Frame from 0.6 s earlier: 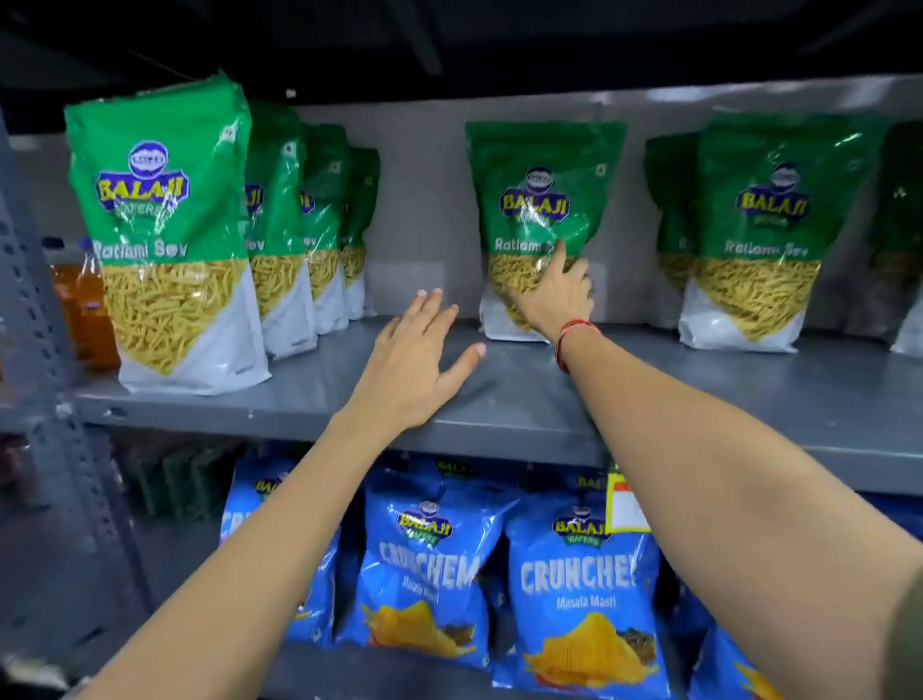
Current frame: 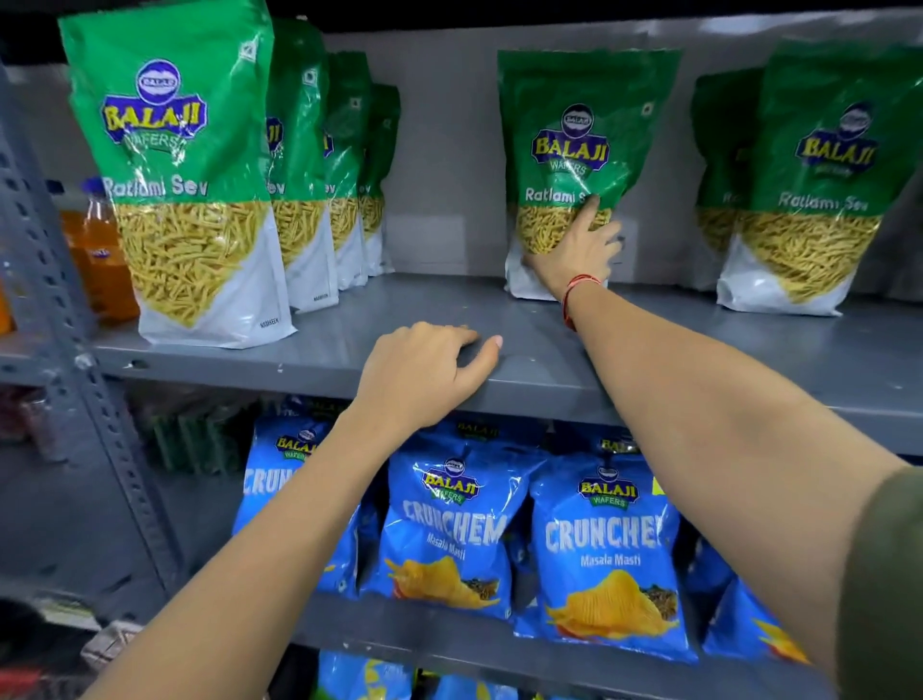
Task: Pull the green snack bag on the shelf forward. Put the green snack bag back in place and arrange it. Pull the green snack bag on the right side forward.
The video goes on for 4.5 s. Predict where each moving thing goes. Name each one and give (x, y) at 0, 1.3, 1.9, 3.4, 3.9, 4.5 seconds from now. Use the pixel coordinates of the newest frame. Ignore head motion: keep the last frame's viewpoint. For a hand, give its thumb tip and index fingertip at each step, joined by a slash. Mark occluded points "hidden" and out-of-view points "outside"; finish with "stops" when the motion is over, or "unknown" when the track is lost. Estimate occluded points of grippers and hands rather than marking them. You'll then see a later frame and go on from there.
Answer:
green Balaji Ratlami Sev bag: (574, 173) (590, 162) (591, 160) (561, 170) stops
green Balaji Ratlami Sev bag: (819, 180) (819, 180) (819, 180) (828, 171) (831, 177) (891, 173)
left hand: (498, 341)/(474, 347) (512, 378)/(452, 356) (513, 369)/(467, 327) (875, 411)/(769, 379) (879, 416)/(770, 379) (887, 423)/(770, 387)
right hand: (524, 241)/(599, 201) (523, 303)/(632, 203) (522, 306)/(642, 196) (760, 263)/(861, 204) (774, 266)/(871, 207) (826, 287)/outside

